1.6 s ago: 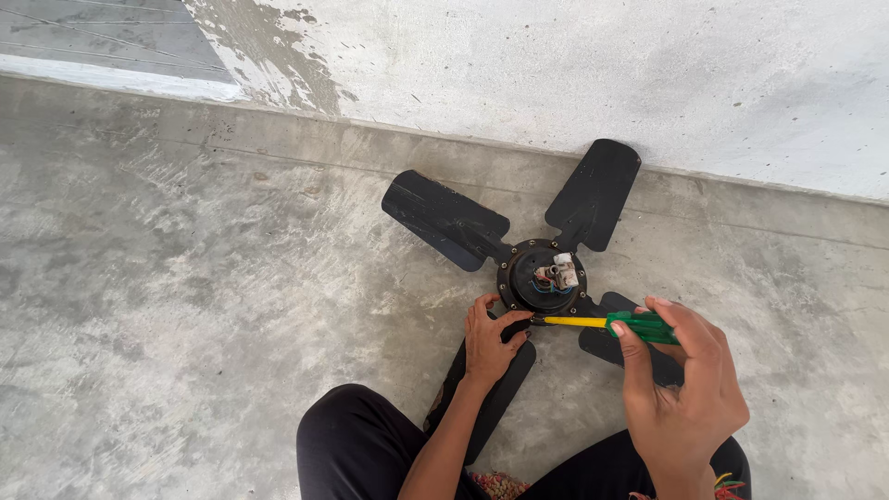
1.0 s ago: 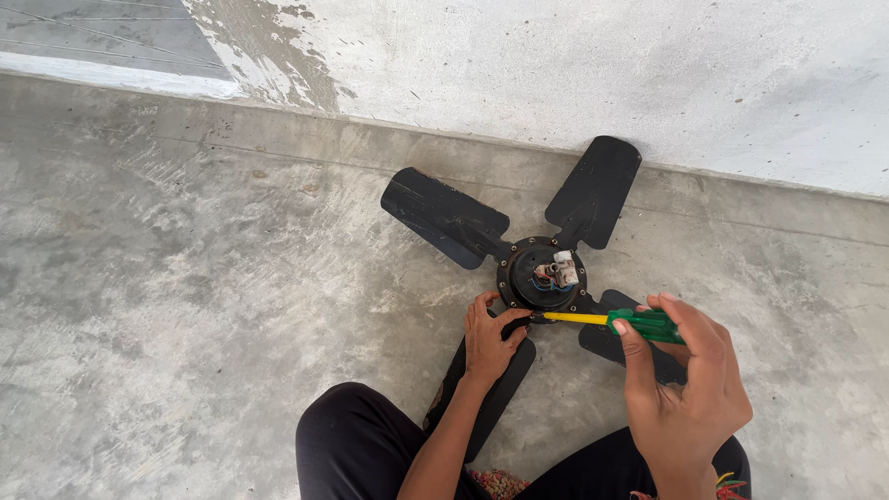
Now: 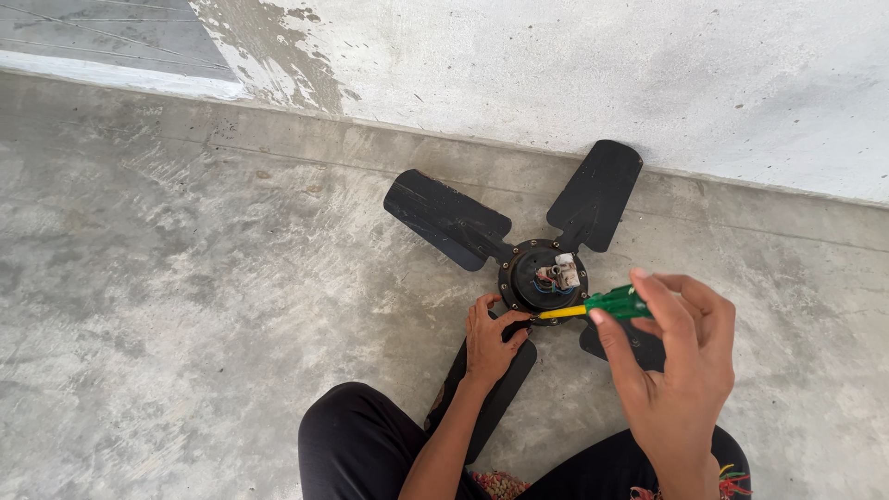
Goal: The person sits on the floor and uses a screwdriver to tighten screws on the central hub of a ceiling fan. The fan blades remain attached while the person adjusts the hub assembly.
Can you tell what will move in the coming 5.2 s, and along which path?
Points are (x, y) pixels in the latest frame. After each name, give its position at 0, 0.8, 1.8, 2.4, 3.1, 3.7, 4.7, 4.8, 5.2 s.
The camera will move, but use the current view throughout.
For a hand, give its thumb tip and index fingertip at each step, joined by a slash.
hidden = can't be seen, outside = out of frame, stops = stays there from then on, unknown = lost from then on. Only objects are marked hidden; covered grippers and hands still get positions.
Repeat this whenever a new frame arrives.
green and yellow screwdriver: (589, 308) (593, 310) (596, 313) (593, 308) (605, 307) (606, 305) stops
right hand: (601, 317)/(637, 276) (614, 311)/(638, 276) (605, 315)/(638, 281) (614, 315)/(640, 284) (627, 313)/(665, 279) (612, 310)/(645, 277) (641, 308)/(677, 272) (645, 306)/(698, 278) (643, 310)/(683, 280)

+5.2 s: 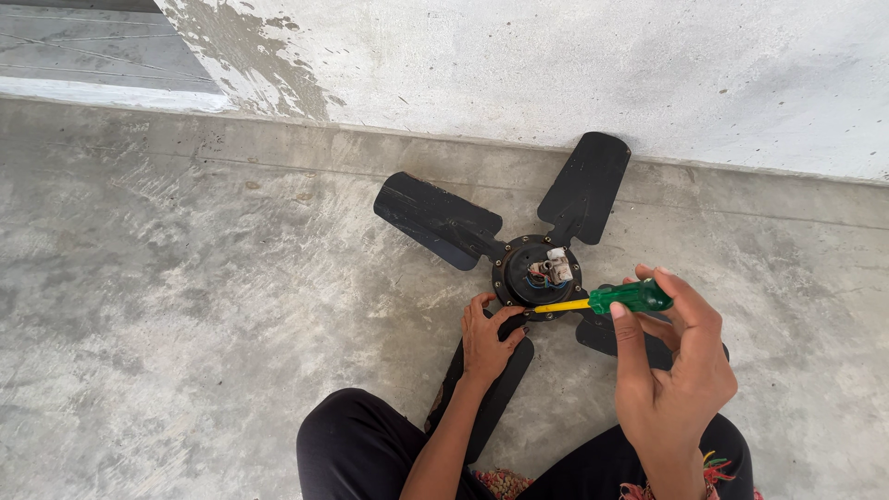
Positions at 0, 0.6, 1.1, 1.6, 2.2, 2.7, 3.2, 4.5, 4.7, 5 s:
green and yellow screwdriver: (592, 303) (591, 305) (584, 303) (587, 300) (580, 299) (595, 308) (601, 312) (606, 316) (567, 304) (504, 301)
small dark screw: hidden hidden hidden hidden hidden hidden hidden (495, 294) (484, 298) (439, 298)
left hand: (525, 333)/(521, 311) (526, 334)/(523, 313) (525, 333)/(522, 313) (524, 333)/(522, 313) (525, 333)/(523, 313) (524, 333)/(523, 314) (523, 326)/(524, 310) (495, 298)/(489, 289) (480, 297)/(472, 289) (442, 293)/(434, 288)
right hand: (622, 305)/(659, 273) (624, 308)/(656, 275) (597, 304)/(626, 266) (609, 298)/(640, 260) (590, 298)/(619, 264) (624, 310)/(640, 279) (632, 316)/(654, 291) (686, 337)/(718, 338) (648, 322)/(671, 321) (574, 315)/(585, 314)

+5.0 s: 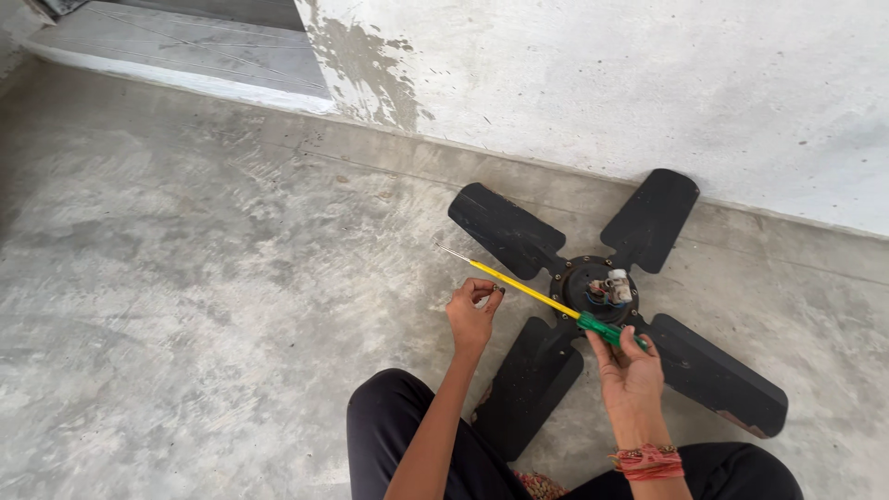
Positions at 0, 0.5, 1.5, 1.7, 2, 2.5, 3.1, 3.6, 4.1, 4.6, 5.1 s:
green and yellow screwdriver: (558, 307) (493, 305) (480, 291) (490, 290) (516, 293) (580, 312) (642, 338) (690, 318) (703, 314) (670, 301) (664, 295)
small dark screw: (500, 289) (466, 301) (466, 305) (465, 304) (466, 301) (470, 296) (474, 289) stops
left hand: (499, 290)/(492, 285) (469, 306)/(461, 299) (465, 318)/(458, 307) (465, 312)/(452, 301) (468, 296)/(451, 257) (519, 305)/(527, 289) (573, 328)/(579, 311) (582, 318)/(586, 294) (571, 319)/(564, 299) (578, 334)/(561, 299) (580, 335)/(563, 299)
right hand: (628, 329)/(639, 331) (555, 314)/(556, 318) (540, 307)/(533, 309) (550, 308)/(545, 310) (583, 307)/(574, 313) (638, 316)/(634, 312) (612, 331)/(621, 319) (671, 318)/(673, 308) (686, 314)/(695, 304) (655, 304)/(663, 296) (649, 298)/(657, 290)

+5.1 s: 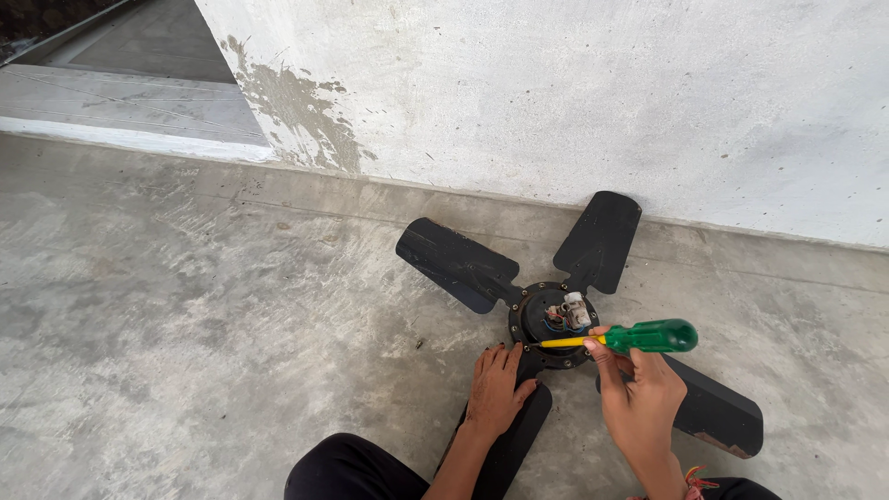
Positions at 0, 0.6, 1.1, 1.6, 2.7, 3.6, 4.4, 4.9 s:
green and yellow screwdriver: (606, 339) (609, 342) (603, 341) (594, 339) (584, 311) (570, 305) (607, 330) (567, 322)
left hand: (536, 382)/(515, 345) (534, 383)/(519, 346) (535, 383)/(520, 346) (535, 387)/(518, 347) (540, 401)/(521, 347) stops
right hand: (591, 344)/(598, 334) (593, 346)/(600, 336) (589, 345)/(597, 338) (576, 342)/(576, 340) (566, 314)/(570, 310) (553, 283)/(570, 324) (599, 301)/(595, 341) (542, 309)/(564, 340)

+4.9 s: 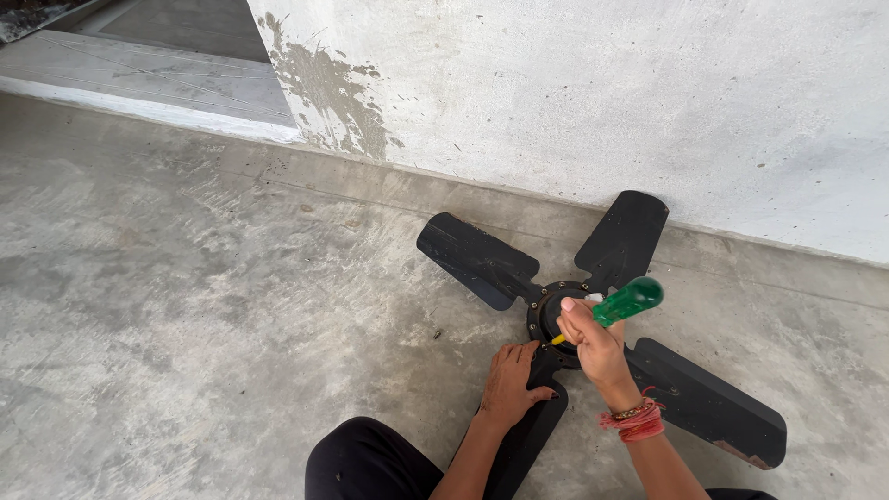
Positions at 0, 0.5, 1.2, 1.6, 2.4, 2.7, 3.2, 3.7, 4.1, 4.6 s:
green and yellow screwdriver: (594, 318) (588, 301) (608, 310) (608, 310) (600, 316) (587, 309) (573, 308) (575, 323) (584, 320) (595, 321)
left hand: (554, 398)/(535, 343) (557, 400)/(537, 344) (562, 344)/(571, 333) (560, 340)/(565, 326) (556, 341)/(563, 327) (548, 340)/(561, 330) (549, 339)/(560, 329) (551, 345)/(551, 333) (548, 342)/(554, 327) (547, 352)/(549, 328)
right hand: (570, 304)/(589, 336) (558, 301)/(594, 323) (589, 311)/(599, 302) (619, 311)/(662, 255) (604, 313)/(649, 265) (585, 302)/(610, 263) (565, 303)/(578, 261) (576, 325)/(597, 280) (589, 317)/(622, 274) (607, 326)/(623, 283)

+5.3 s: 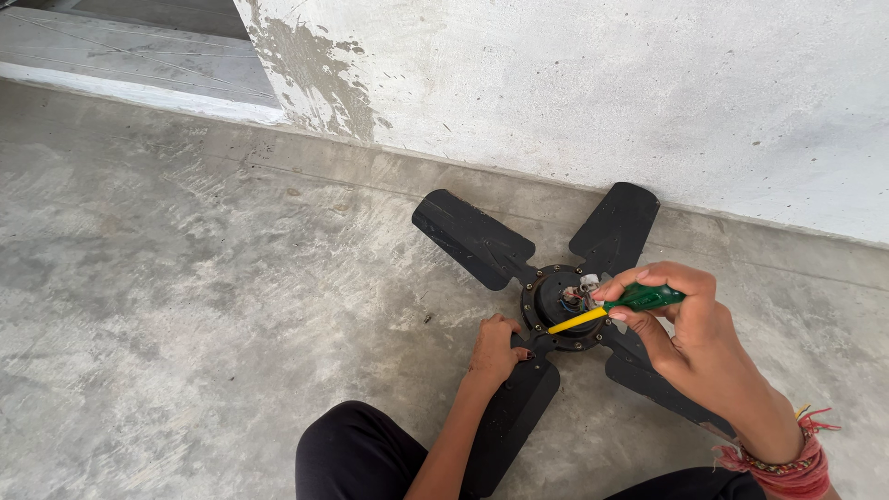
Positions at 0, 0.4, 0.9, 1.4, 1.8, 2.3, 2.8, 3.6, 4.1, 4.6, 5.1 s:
green and yellow screwdriver: (607, 308) (610, 308) (613, 310) (621, 317) (618, 310) (620, 305) (631, 317) (636, 317) stops
left hand: (528, 359)/(520, 333) (530, 361)/(522, 334) (511, 347)/(523, 340) (518, 354)/(531, 352) (524, 359)/(534, 355) (546, 376)/(538, 361) stops
right hand: (625, 312)/(643, 269) (632, 310)/(650, 277) (638, 314)/(652, 275) (638, 322)/(657, 281) (622, 310)/(649, 269) (628, 302)/(657, 257) (643, 311)/(687, 278) (652, 316)/(696, 278) (651, 298)/(709, 266) stops

